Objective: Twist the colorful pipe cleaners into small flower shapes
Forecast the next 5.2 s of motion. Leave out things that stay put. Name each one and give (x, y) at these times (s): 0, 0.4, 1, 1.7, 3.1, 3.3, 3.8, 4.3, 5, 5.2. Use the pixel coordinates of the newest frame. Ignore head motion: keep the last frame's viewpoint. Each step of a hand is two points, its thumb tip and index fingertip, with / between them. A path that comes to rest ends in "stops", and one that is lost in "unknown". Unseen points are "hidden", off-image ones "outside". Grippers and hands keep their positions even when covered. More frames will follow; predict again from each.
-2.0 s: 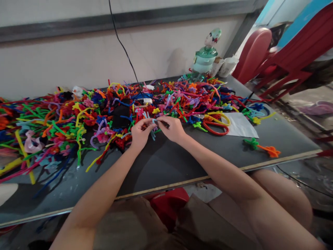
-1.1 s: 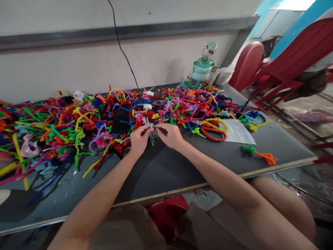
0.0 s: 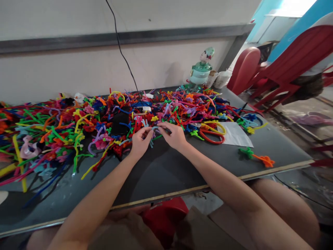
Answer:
left hand: (154, 131)/(154, 130) (154, 134)/(157, 133) (156, 133)/(158, 131) (158, 136)/(159, 134) (155, 132)/(156, 136) (155, 133)/(155, 139) (157, 134)/(157, 129) stops
right hand: (159, 128)/(155, 127) (161, 129)/(157, 129) (162, 128)/(159, 126) (161, 131)/(158, 131) (158, 131)/(155, 130) (160, 128)/(157, 128) (160, 128)/(157, 128) (161, 126)/(158, 127) (157, 132)/(153, 133) (156, 134)/(153, 134)

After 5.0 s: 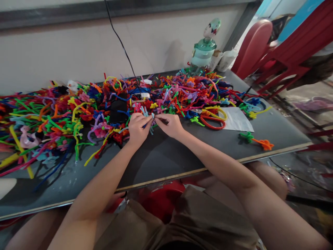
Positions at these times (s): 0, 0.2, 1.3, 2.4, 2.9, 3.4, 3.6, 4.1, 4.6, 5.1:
light blue pipe cleaner: (153, 116) (154, 117) (157, 125) (158, 119) (156, 121) (157, 118) hidden hidden hidden hidden
long pink pipe cleaner: (18, 167) (18, 167) (18, 167) (18, 167) (56, 136) (88, 110) (145, 124) (166, 134) (168, 141) (153, 127)
left hand: (153, 119)/(154, 118) (153, 120)/(155, 118) (155, 125)/(157, 122) (102, 112)/(100, 117) unknown
right hand: (155, 119)/(151, 120) (155, 121)/(151, 122) (157, 128)/(159, 129) (159, 122)/(159, 124) (159, 123)/(160, 125) (160, 121)/(159, 121) (162, 115)/(158, 110) (159, 113)/(152, 116) (160, 113)/(157, 115) (167, 101)/(169, 103)

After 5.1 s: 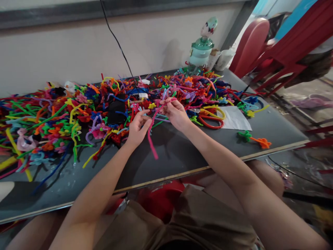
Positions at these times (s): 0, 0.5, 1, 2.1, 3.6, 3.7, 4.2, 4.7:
long pink pipe cleaner: (150, 128) (173, 139) (173, 141) (162, 137) (159, 132) (158, 132) (150, 129) (135, 149)
left hand: (150, 119)/(150, 112) (151, 119)/(153, 113) (154, 123)/(152, 125) (149, 118)/(147, 122) (148, 116)/(147, 121) (144, 115)/(143, 120) (137, 109)/(138, 119) (122, 103)/(123, 119)
right hand: (165, 102)/(167, 103) (155, 121)/(161, 122) (153, 128)/(158, 129) (151, 121)/(151, 121) (150, 121)/(151, 122) (149, 125)/(150, 126) (159, 113)/(157, 115) (147, 128)/(150, 128)

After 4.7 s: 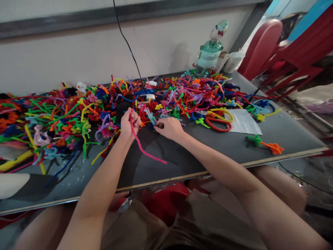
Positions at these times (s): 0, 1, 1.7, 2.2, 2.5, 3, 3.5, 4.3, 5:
long pink pipe cleaner: (142, 149) (154, 125) (156, 131) (156, 128) (155, 128) (156, 126) (157, 125) (160, 127) (160, 127)
light blue pipe cleaner: (151, 117) (162, 105) (151, 114) (150, 116) (151, 116) (151, 116) (158, 112) (160, 113) (158, 117)
left hand: (131, 103)/(131, 119) (141, 108)/(143, 111) (138, 106)/(140, 112) (138, 107)/(141, 113) (140, 109)/(141, 110) (144, 111)/(143, 109) (149, 116)/(149, 107) (150, 116)/(151, 113) (156, 117)/(155, 123)
right hand: (154, 128)/(156, 129) (176, 110)/(171, 111) (160, 124)/(160, 124) (158, 126)/(157, 125) (158, 126)/(157, 125) (159, 126)/(159, 125) (171, 113)/(167, 112) (173, 111)/(167, 111) (163, 116)/(159, 117)

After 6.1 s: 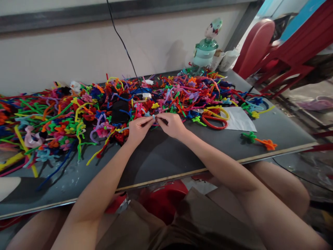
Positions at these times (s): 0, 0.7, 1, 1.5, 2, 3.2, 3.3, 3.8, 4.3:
light blue pipe cleaner: (155, 117) (157, 114) (157, 117) (156, 118) (159, 128) (161, 121) (159, 122) (157, 122) (157, 115)
left hand: (155, 121)/(156, 118) (154, 121)/(159, 116) (154, 118)/(155, 115) (155, 119)/(156, 118) (154, 130)/(157, 130) (155, 118)/(154, 120) (153, 116)/(153, 120) stops
right hand: (157, 119)/(152, 122) (157, 117)/(157, 123) (156, 120)/(156, 123) (155, 123)/(158, 125) (159, 132)/(159, 132) (158, 124)/(156, 122) (160, 130)/(153, 115) (159, 122)/(152, 124) (159, 113)/(155, 114)

